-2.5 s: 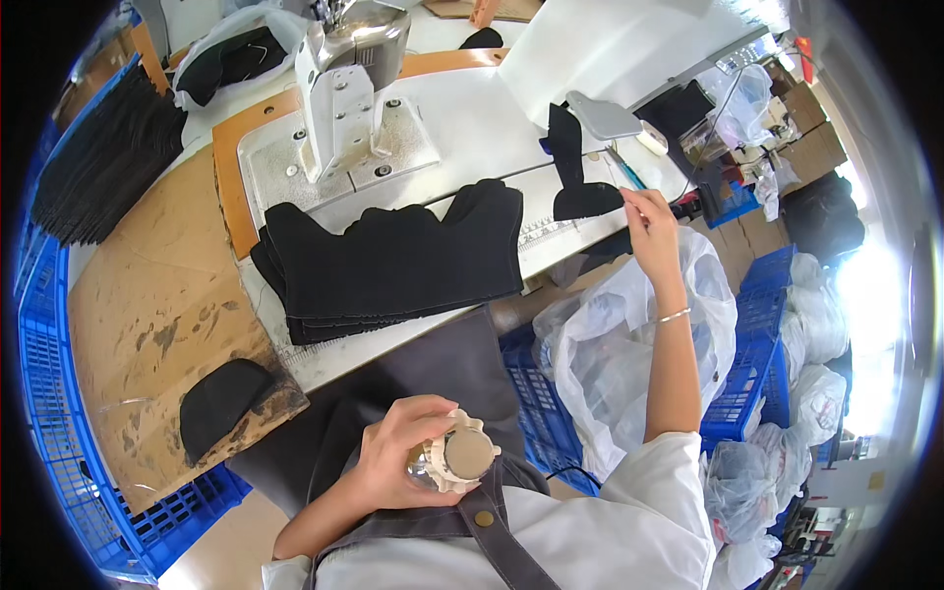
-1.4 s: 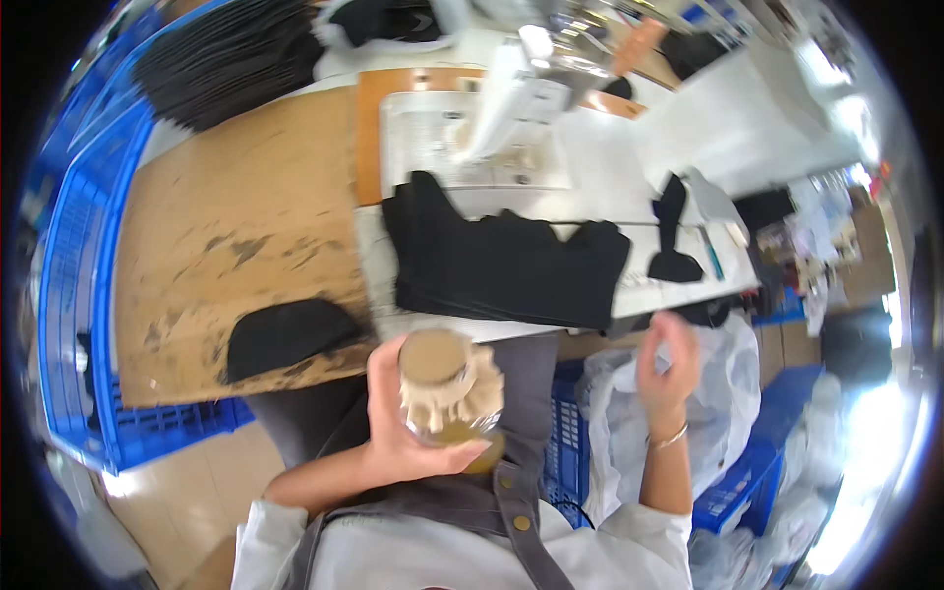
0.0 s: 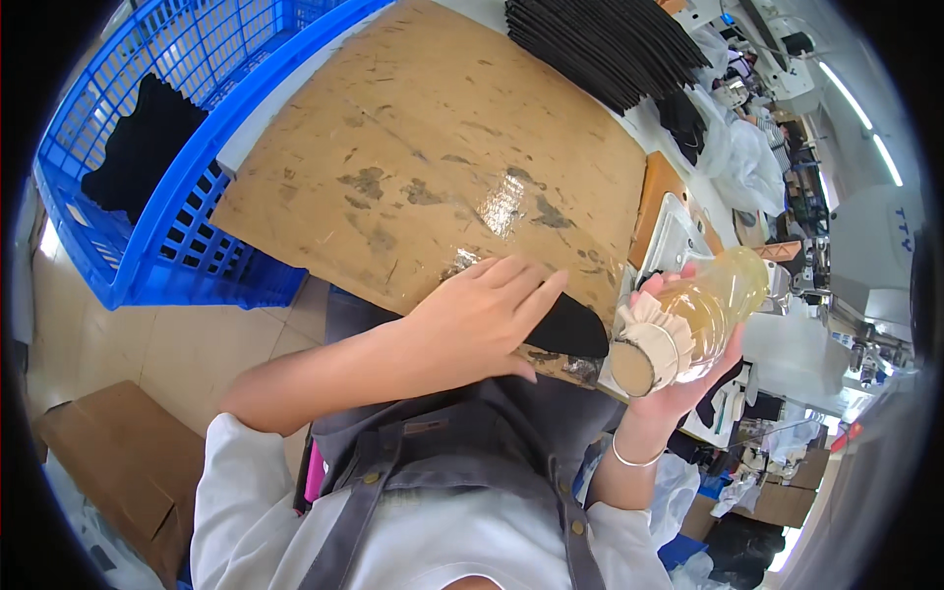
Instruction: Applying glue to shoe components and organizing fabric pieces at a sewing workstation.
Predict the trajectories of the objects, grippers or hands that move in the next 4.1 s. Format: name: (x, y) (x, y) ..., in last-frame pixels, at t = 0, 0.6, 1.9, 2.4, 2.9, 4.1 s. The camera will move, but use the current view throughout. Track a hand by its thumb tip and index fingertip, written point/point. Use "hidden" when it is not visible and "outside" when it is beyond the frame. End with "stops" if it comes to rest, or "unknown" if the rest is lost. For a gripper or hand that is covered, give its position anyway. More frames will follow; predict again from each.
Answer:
clear plastic glue bottle with cloth-covered tip: (690, 322) (716, 347) (675, 275) (675, 282) (750, 363) (714, 332)
left hand: (521, 362)/(557, 283) (523, 352)/(555, 284) (468, 330)/(479, 310) (468, 328)/(479, 311) (466, 325)/(477, 310) (464, 316)/(476, 306)
right hand: (744, 336)/(696, 266) (752, 389)/(733, 300) (553, 319)/(616, 222) (552, 308)/(611, 235) (689, 355)/(758, 316) (626, 347)/(721, 266)

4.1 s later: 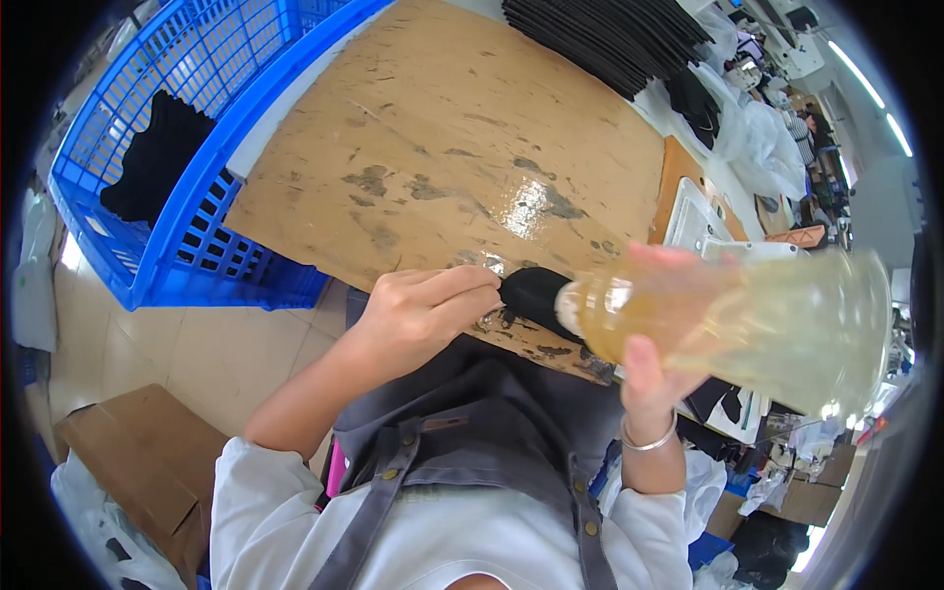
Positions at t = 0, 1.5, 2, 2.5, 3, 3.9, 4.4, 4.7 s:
clear plastic glue bottle with cloth-covered tip: (730, 319) (697, 293) (699, 312) (709, 304) (688, 284) (704, 295) (703, 330) (737, 368)
left hand: (476, 309)/(487, 298) (469, 314)/(486, 295) (470, 313)/(487, 294) (498, 308)/(506, 295) (488, 307)/(509, 286) (470, 301)/(489, 283) (472, 307)/(483, 292) (466, 308)/(485, 286)
right hand: (636, 336)/(737, 249) (557, 330)/(656, 224) (566, 328)/(650, 242) (634, 327)/(698, 227) (585, 311)/(662, 221) (579, 318)/(658, 224) (577, 341)/(634, 258) (639, 365)/(694, 313)

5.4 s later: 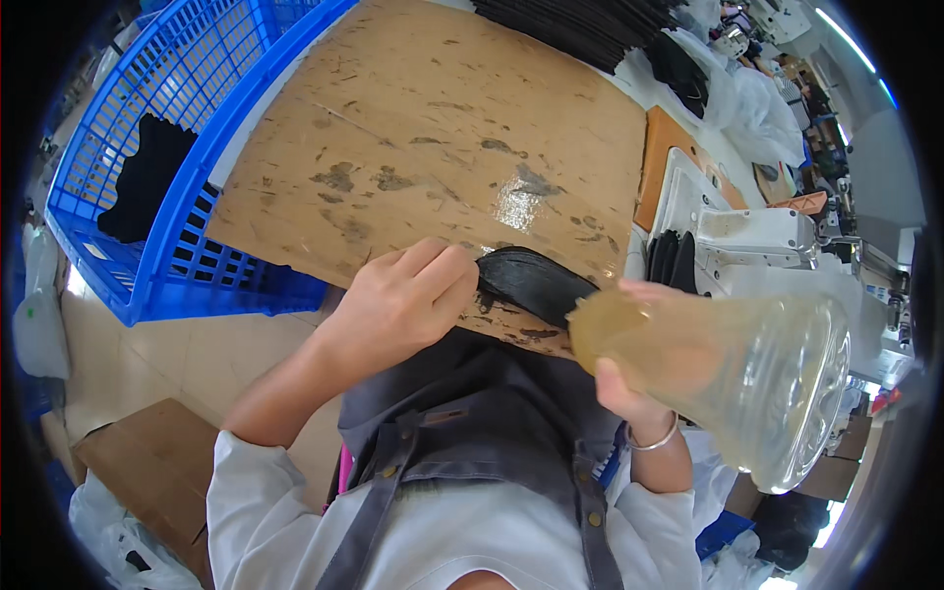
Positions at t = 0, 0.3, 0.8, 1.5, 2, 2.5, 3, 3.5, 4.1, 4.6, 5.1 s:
clear plastic glue bottle with cloth-covered tip: (708, 361) (777, 388) (761, 380) (726, 389) (707, 353) (692, 348) (705, 360) (710, 365) (700, 262) (655, 236) (729, 327)
black half-moon fabric piece: (537, 285) (537, 285) (537, 285) (577, 304) (570, 305) (402, 100) (380, 27) (431, 34) (414, 28) stops
left hand: (449, 292)/(459, 274) (438, 287)/(455, 266) (547, 353)/(571, 339) (577, 335)/(588, 322) (579, 311)/(579, 300) (383, 33)/(373, 48) (440, 39)/(441, 36) (449, 43)/(432, 14) (438, 301)/(457, 276) stops
right hand: (587, 367)/(646, 292) (707, 382)/(765, 331) (767, 408)/(770, 337) (728, 429)/(728, 349) (707, 412)/(679, 302) (684, 402)/(663, 305) (703, 411)/(687, 316) (710, 413)/(696, 319) (533, 313)/(619, 201) (508, 286)/(579, 198) (623, 343)/(694, 282)

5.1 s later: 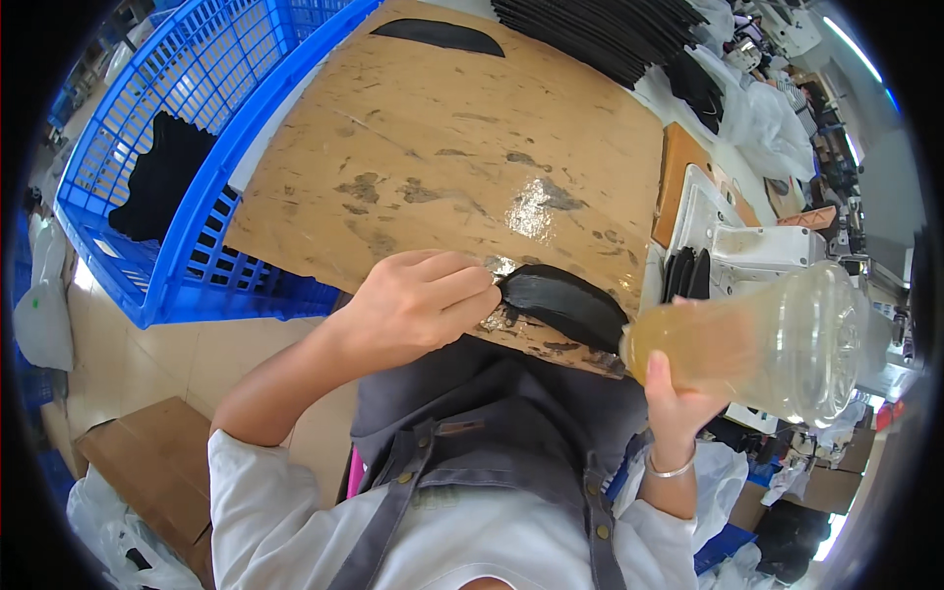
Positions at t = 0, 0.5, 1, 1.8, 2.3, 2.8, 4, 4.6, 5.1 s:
clear plastic glue bottle with cloth-covered tip: (745, 345) (681, 304) (786, 379) (751, 380) (708, 338) (712, 355) (709, 269) (709, 300) (779, 404)
black half-moon fabric piece: (565, 304) (565, 304) (565, 304) (603, 327) (541, 204) (451, 96) (436, 93) stops
left hand: (466, 308)/(483, 293) (467, 312)/(486, 292) (467, 308)/(479, 295) (592, 349)/(610, 317) (538, 182)/(523, 182) (443, 107)/(438, 93) (467, 308)/(486, 289) (470, 305)/(489, 288) (491, 315)/(505, 286)
right hand: (644, 359)/(713, 302) (538, 336)/(587, 255) (729, 374)/(783, 329) (754, 411)/(751, 341) (697, 392)/(675, 301) (710, 401)/(695, 311) (574, 316)/(643, 241) (570, 332)/(652, 248) (703, 383)/(757, 348)

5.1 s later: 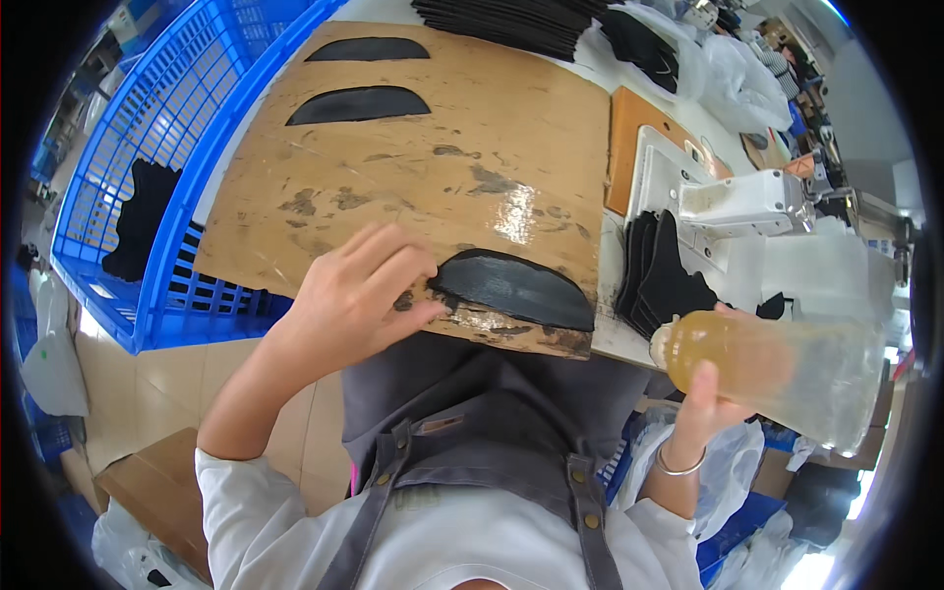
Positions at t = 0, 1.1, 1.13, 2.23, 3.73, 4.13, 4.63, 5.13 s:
clear plastic glue bottle with cloth-covered tip: (770, 369) (673, 312) (669, 309) (689, 328) (697, 276) (642, 272) (730, 348) (749, 367)
black half-moon fabric piece: (515, 288) (559, 262) (548, 237) (360, 168) (348, 163) stops
left hand: (428, 309)/(431, 278) (519, 277)/(513, 269) (511, 255)/(502, 249) (358, 196)/(343, 184) (415, 301)/(428, 287) (416, 298)/(427, 283) (421, 300)/(428, 287) (531, 340)/(568, 283)
right hand: (676, 354)/(736, 308) (658, 386)/(644, 277) (655, 378)/(640, 277) (680, 389)/(669, 282) (601, 305)/(682, 245) (476, 339)/(533, 227) (620, 349)/(684, 287) (735, 390)/(756, 326)

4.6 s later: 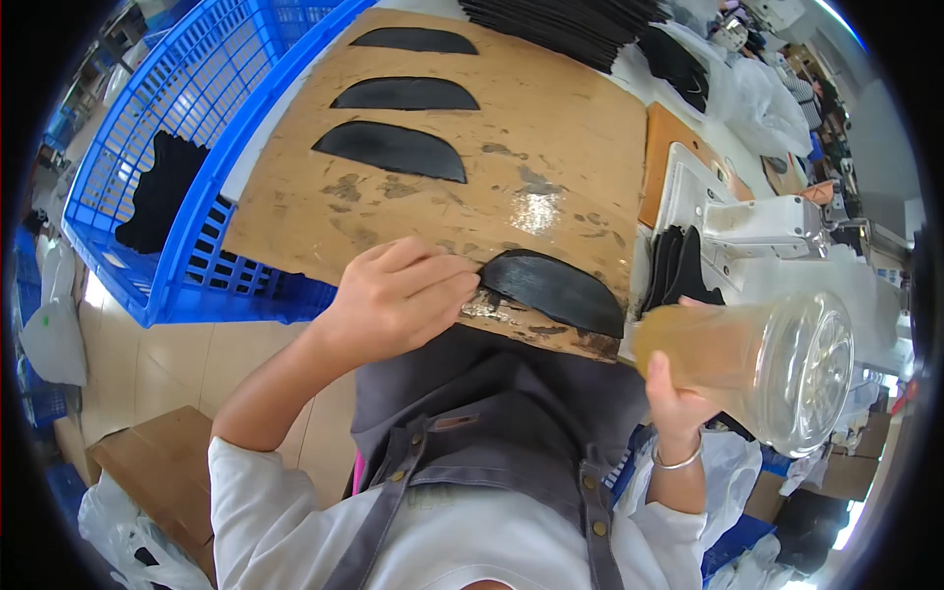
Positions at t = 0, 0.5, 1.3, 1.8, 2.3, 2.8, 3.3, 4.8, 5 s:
clear plastic glue bottle with cloth-covered tip: (745, 361) (759, 382) (703, 333) (702, 330) (721, 331) (651, 215) (723, 286) (760, 385) (751, 366)
black half-moon fabric piece: (553, 291) (553, 291) (557, 290) (384, 163) (374, 209) (366, 210) stops
left hand: (456, 294)/(466, 281) (559, 341)/(600, 289) (564, 297)/(564, 277) (351, 190)/(344, 187) (375, 253)/(357, 245) (449, 307)/(470, 283) (456, 324)/(473, 285) (574, 317)/(586, 289) (575, 304)/(573, 288)
right hand: (643, 355)/(707, 301) (746, 402)/(768, 343) (697, 388)/(676, 295) (702, 375)/(680, 287) (714, 379)/(711, 279) (516, 280)/(612, 178) (635, 308)/(703, 258) (732, 405)/(762, 339) (728, 403)/(740, 322)

